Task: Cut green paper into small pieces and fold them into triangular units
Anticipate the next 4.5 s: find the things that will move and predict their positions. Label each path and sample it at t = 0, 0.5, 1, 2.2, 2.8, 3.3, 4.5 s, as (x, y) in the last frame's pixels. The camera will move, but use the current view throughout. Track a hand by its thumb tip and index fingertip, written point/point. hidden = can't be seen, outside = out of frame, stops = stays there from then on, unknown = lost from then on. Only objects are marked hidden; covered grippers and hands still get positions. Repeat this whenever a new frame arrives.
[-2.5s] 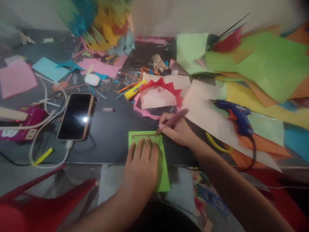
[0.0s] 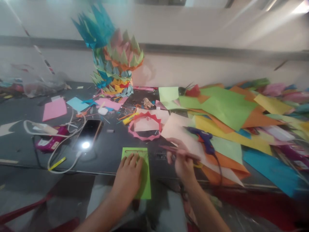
green paper sheet: (142, 173) (142, 173) (139, 171) (143, 164) stops
pink pen: (180, 151) (165, 161) (165, 156) (163, 163) (164, 167) (163, 165) (159, 147)
left hand: (136, 167)/(142, 158) (135, 168)/(140, 162) (136, 169)/(139, 161) (146, 177)/(148, 170) (142, 169)/(143, 159) stops
right hand: (183, 150)/(165, 144) (153, 160)/(151, 153) (156, 157)/(155, 153) (160, 164)/(155, 163) (160, 166)/(154, 164) (160, 167)/(154, 164) (149, 146)/(143, 143)

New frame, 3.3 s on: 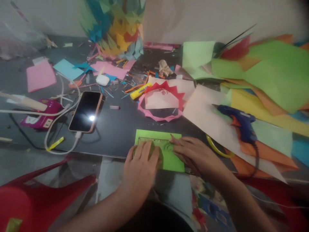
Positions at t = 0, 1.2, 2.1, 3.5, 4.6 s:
pink pen: (184, 154) (189, 136) (154, 131) (187, 128) (225, 152)
clear plastic ruler: (165, 144) (167, 145) (165, 146) (166, 145) (187, 146)
left hand: (157, 157)/(158, 147) (156, 157)/(158, 147) (154, 157)/(156, 146) (153, 158)/(156, 147) (153, 157)/(146, 149)
right hand: (180, 155)/(172, 150) (172, 133)/(163, 128) (149, 136)/(145, 139) (176, 131)/(173, 133) (206, 158)/(211, 148)

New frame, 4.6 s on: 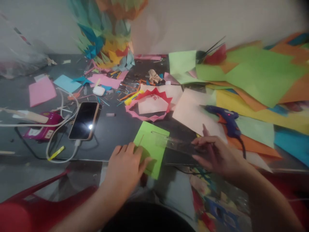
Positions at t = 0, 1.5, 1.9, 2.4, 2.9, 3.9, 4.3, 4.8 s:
pink pen: (210, 147) (192, 152) (192, 152) (193, 151) (193, 150) (193, 149) (170, 136) (159, 140)
clear plastic ruler: (179, 145) (167, 146) stops
left hand: (148, 157)/(141, 151) (161, 159)/(166, 150) (163, 158)/(167, 149) (163, 158)/(167, 149) (163, 158)/(168, 149) (162, 159)/(167, 148) (167, 161)/(168, 149) (169, 162)/(166, 151)
right hand: (196, 155)/(198, 144) (182, 154)/(182, 149) (183, 154)/(183, 149) (183, 153)/(183, 148) (183, 152)/(183, 148) (184, 152)/(182, 143) (160, 138)/(151, 135) (153, 141)/(147, 141)

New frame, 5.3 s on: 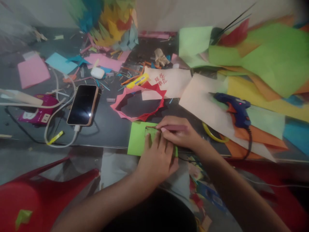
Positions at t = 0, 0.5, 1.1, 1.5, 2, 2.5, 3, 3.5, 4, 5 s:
green paper sheet: (146, 140) (146, 140) (146, 140) (148, 131) (143, 133) (151, 138) (151, 135) stops
pink pen: (170, 128) (196, 126) (210, 128) (198, 145) (193, 140) (185, 137) (186, 139) (185, 140) (185, 138) (155, 125)
clear plastic ruler: (171, 136) (173, 135) (175, 134) (175, 136) (168, 130) (165, 129) (164, 132) (166, 132) (167, 132) (171, 134)
left hand: (176, 155)/(171, 138) (176, 156)/(172, 137) (182, 155)/(172, 137) (170, 154)/(173, 139) (143, 160)/(153, 152) (154, 161)/(159, 156) (155, 149)/(161, 138) (155, 149)/(162, 138) (155, 150)/(162, 138) (157, 149)/(159, 139)
right hand: (163, 129)/(158, 130) (182, 127)/(178, 131) (193, 124)/(186, 122) (187, 145)/(184, 139) (182, 140)/(177, 135) (177, 138)/(171, 133) (179, 138)/(173, 133) (180, 138)/(173, 133) (181, 138)/(172, 131) (145, 122)/(145, 132)

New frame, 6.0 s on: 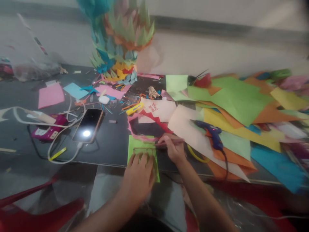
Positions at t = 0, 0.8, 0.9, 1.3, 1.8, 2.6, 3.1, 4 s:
pink pen: (171, 142) (181, 150) (180, 150) (162, 153) (160, 157) (151, 160) (158, 164) (165, 169)
clear plastic ruler: (157, 152) (166, 150) stops
small pink pen cap: (113, 121) (124, 128) (126, 129) (136, 134) (139, 144) (139, 149) (151, 159) (156, 161)
left hand: (153, 170)/(153, 156) (112, 121)/(118, 118) (116, 120)/(120, 116) (137, 132)/(136, 128) (141, 143)/(139, 139) (135, 151)/(134, 147) (142, 162)/(148, 160) (137, 152)/(139, 155)
right hand: (164, 135)/(159, 146) (183, 149)/(182, 147) (181, 150)/(178, 147) (168, 157)/(165, 153) (163, 158)/(160, 156) (145, 159)/(138, 149) (156, 166)/(148, 158) (158, 167)/(152, 160)

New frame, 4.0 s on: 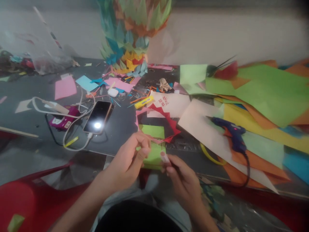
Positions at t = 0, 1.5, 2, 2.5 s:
red and pink spiked paper ring: (157, 124) (168, 76) (150, 82) (150, 82)
left hand: (145, 147)/(146, 151) (123, 118)/(123, 117) (124, 121)/(124, 123) (135, 134)/(134, 128)
right hand: (167, 165)/(161, 157) (153, 88)/(154, 88) unknown

